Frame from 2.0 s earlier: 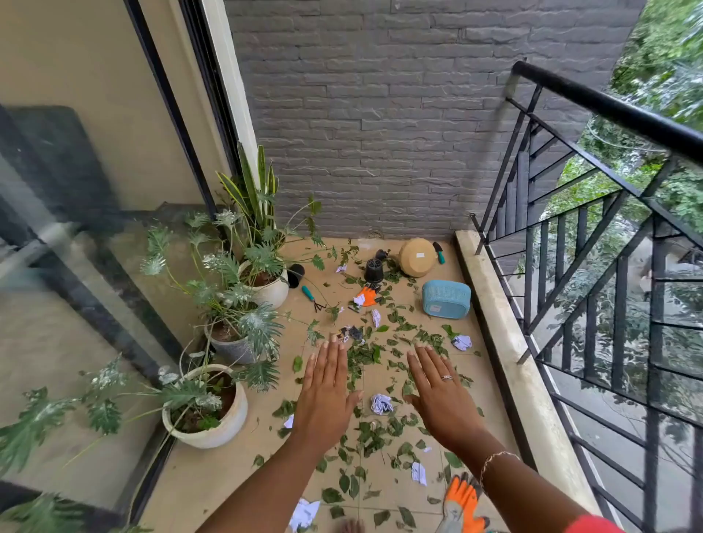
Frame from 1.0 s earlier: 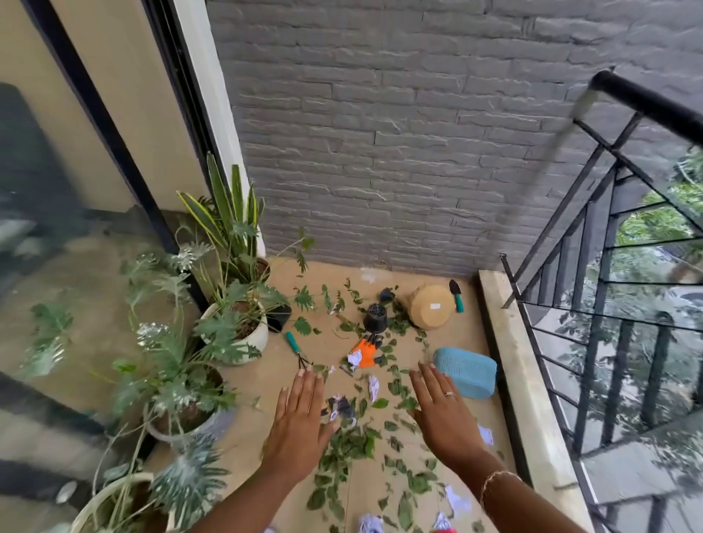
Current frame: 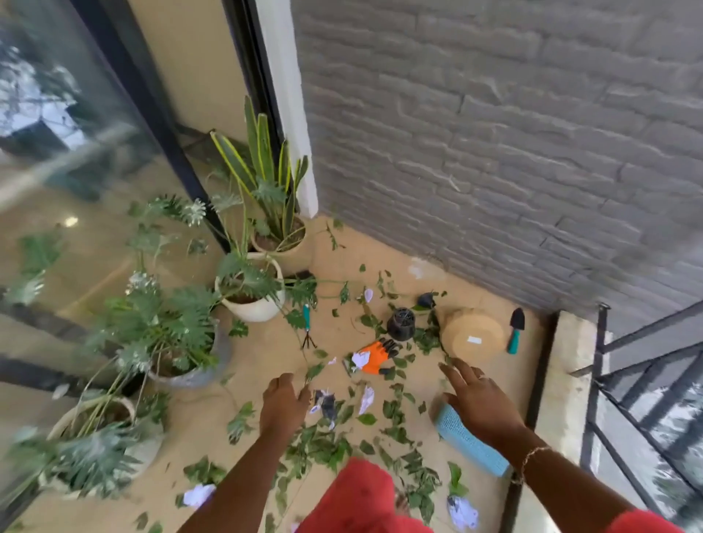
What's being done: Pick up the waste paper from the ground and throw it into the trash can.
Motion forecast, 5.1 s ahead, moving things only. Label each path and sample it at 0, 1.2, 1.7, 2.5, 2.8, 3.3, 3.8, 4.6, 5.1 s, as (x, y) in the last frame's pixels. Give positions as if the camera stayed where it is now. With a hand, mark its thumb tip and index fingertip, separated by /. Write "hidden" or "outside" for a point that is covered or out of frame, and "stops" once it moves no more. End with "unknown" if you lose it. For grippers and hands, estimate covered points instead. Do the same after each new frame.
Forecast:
small crumpled white paper: (360, 359) (360, 359) (360, 359) (366, 350) (362, 334) (364, 331) (364, 327) (364, 320) (365, 363)
tiny white paper scrap: hidden (333, 361) (333, 361) (333, 361) (334, 362) (338, 363) (340, 338) (339, 344) hidden
crumpled white paper piece: (368, 295) (368, 295) (368, 295) (368, 295) (368, 295) (368, 295) (368, 281) (358, 313) hidden
left hand: (305, 387)/(289, 377) (341, 354)/(335, 354) (354, 368)/(349, 365) (329, 369)/(330, 366) (329, 365)/(330, 365) (335, 362)/(335, 361) (335, 339)/(337, 339) (339, 346)/(341, 344) (380, 404)/(365, 391)
right hand: (440, 390)/(441, 358) (372, 333)/(369, 330) (362, 356)/(360, 350) (369, 350)/(365, 345) (359, 338)/(360, 335) (358, 331)/(360, 331) (378, 377)/(386, 393) (389, 402)/(394, 406) (361, 368)/(357, 366)

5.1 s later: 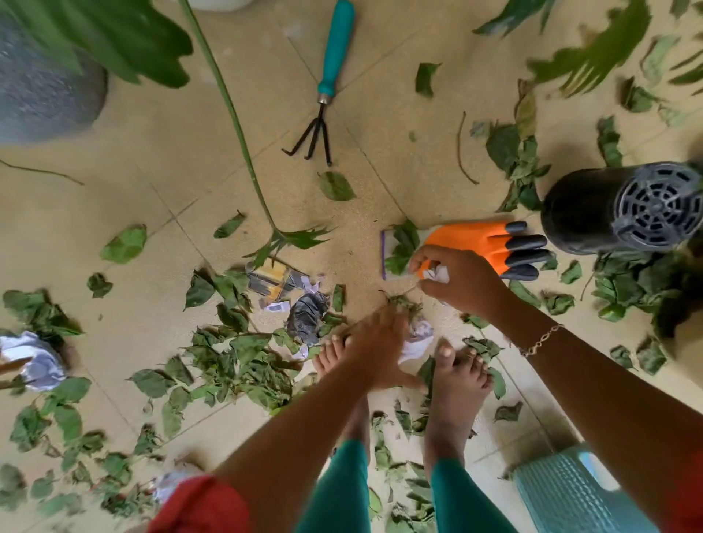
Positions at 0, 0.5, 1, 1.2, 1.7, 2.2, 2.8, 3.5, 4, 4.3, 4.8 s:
small crumpled white paper: (436, 274) (367, 276) (318, 286) (331, 271) (359, 360) hidden hidden hidden hidden hidden hidden
crumpled off-white paper wad: (416, 339) (320, 294) (272, 261) (224, 263) (163, 366) hidden hidden hidden hidden hidden hidden
yellow and black cardboard packaging: (275, 280) (275, 280) (275, 280) (246, 296) (261, 369) hidden hidden hidden hidden hidden outside
left hand: (421, 378)/(402, 318) (324, 309)/(321, 303) (271, 283)/(259, 251) (277, 268)/(295, 252) (215, 401)/(185, 362) unknown
right hand: (420, 284)/(413, 271) (357, 282)/(344, 270) (333, 282)/(318, 273) (342, 282)/(334, 276) (338, 369)/(335, 348) unknown

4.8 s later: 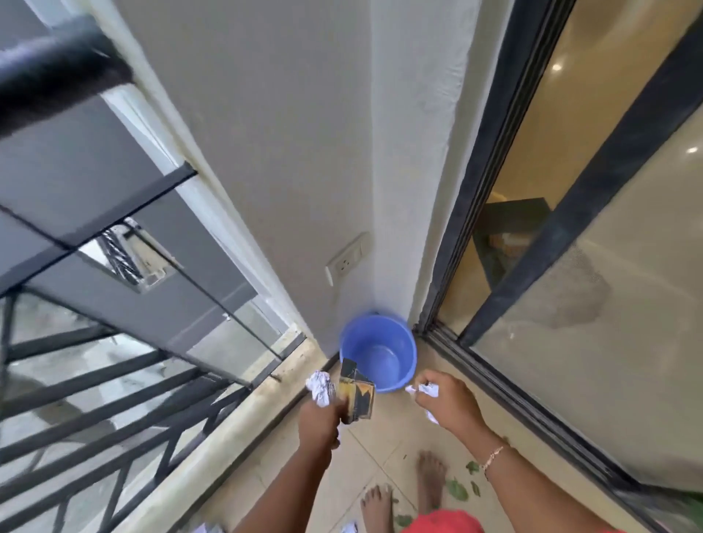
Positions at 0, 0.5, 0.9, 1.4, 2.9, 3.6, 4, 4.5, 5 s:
small crumpled white paper: (427, 391) (404, 365) (384, 358) (384, 358) hidden hidden hidden hidden hidden
crumpled off-white paper wad: (320, 387) (342, 355) (352, 346) (363, 340) hidden hidden hidden hidden hidden
yellow and black cardboard packaging: (356, 393) (364, 371) (369, 358) (369, 358) hidden hidden hidden hidden hidden
left hand: (347, 410)/(333, 412) (359, 369)/(354, 371) (369, 351)/(365, 356) (344, 357)/(346, 367) outside unknown
right hand: (412, 393)/(421, 399) (388, 348)/(398, 353) (393, 326)/(395, 333) (396, 348)/(399, 350) unknown

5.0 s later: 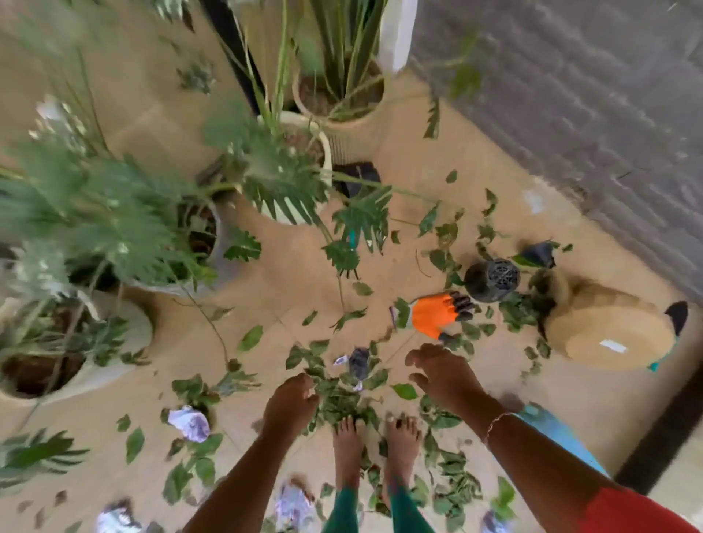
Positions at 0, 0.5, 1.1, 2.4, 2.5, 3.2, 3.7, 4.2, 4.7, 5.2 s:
crumpled dark grey wrapper: (359, 364) (359, 364) (358, 366) (375, 352) (370, 359) hidden hidden hidden (189, 485) outside
small white paper label: (341, 359) (341, 359) (336, 362) (339, 378) (334, 379) hidden hidden hidden hidden hidden
small white paper scrap: (358, 386) (358, 386) (358, 386) (338, 386) (333, 388) hidden hidden hidden hidden hidden
large crumpled white paper: (189, 423) (189, 423) (189, 423) (189, 423) (189, 423) (189, 423) (189, 423) (174, 440) (186, 486) outside
crumpled printed paper ball: (293, 504) (293, 504) (293, 504) (293, 504) (293, 504) (293, 504) (293, 504) (294, 499) outside outside
left hand: (318, 392)/(311, 383) (338, 368)/(336, 355) (332, 363)/(332, 363) (337, 382)/(338, 379) (333, 383)/(332, 381) (232, 465)/(232, 472) (230, 482)/(228, 494) (300, 508)/(279, 486) outside outside
right hand: (411, 371)/(406, 357) (371, 360)/(367, 353) (373, 377)/(367, 360) (372, 344)/(365, 348) (360, 344)/(363, 353) (258, 411)/(255, 417) (199, 430)/(180, 431) (167, 445)/(166, 439) (164, 485)/(168, 486) outside

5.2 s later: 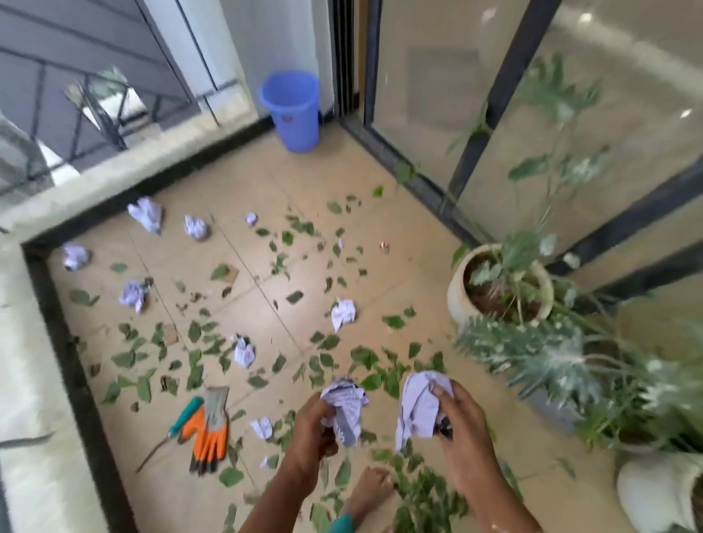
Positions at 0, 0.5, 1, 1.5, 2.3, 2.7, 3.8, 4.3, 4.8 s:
crumpled dark grey wrapper: (444, 425) (344, 219) (301, 51) outside (297, 52) (268, 46) hidden hidden hidden
large crumpled white paper: (422, 404) (333, 211) (296, 53) outside (277, 47) (277, 47) hidden hidden hidden
crumpled printed paper ball: (345, 410) (246, 252) (216, 88) (248, 21) (258, 87) (269, 93) (291, 103) (291, 103) hidden
left hand: (345, 395)/(360, 398) (220, 242)/(198, 261) (195, 55)/(176, 56) outside (247, 59)/(241, 48) (258, 64)/(252, 56) (249, 26)/(242, 59) (195, 41)/(189, 88) (121, 159)/(139, 233)
right hand: (425, 388)/(416, 389) (313, 176)/(326, 203) (292, 32)/(287, 37) outside (293, 48)/(293, 46) (302, 41)/(303, 55) (284, 37)/(288, 39) (237, 23)/(234, 20) (185, 138)/(174, 137)

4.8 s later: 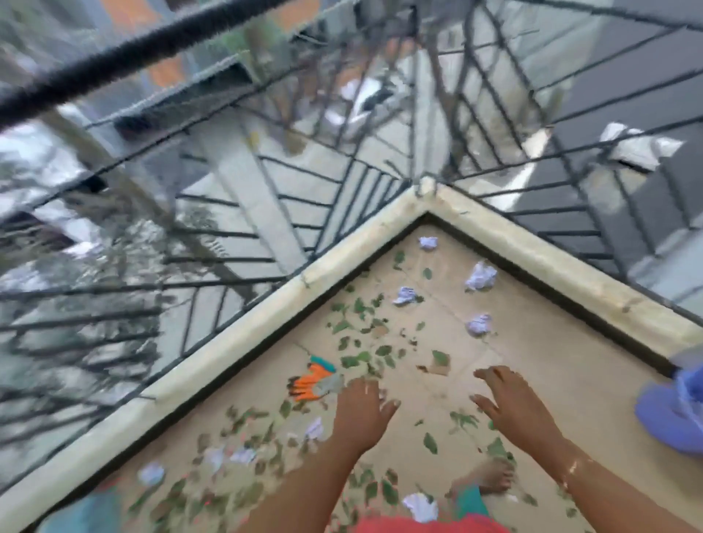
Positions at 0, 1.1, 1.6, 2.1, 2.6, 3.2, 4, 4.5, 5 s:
crumpled white paper ball: (152, 474) (152, 474) (152, 474) (152, 474) (152, 474) (152, 474) (173, 486) (197, 452) (239, 432)
narrow crumpled white paper: (215, 457) (215, 457) (215, 457) (215, 457) (215, 457) (215, 457) (232, 464) (247, 472) hidden
white paper printed with an S: (244, 455) (244, 455) (244, 455) (244, 455) (244, 455) (244, 455) (241, 460) (242, 472) (260, 458)
left hand: (406, 392)/(376, 387) outside outside outside (85, 470)/(90, 469) (152, 484)/(145, 471) (177, 494)/(166, 483) (196, 455)/(205, 446) (235, 433)/(240, 427)
right hand: (472, 403)/(476, 384) (112, 487)/(113, 465) (60, 446)/(71, 428) (59, 451)/(80, 433) (163, 465)/(166, 453) (214, 462)/(216, 457) (237, 465)/(245, 453) (244, 472)/(243, 471) (257, 456)/(262, 451)

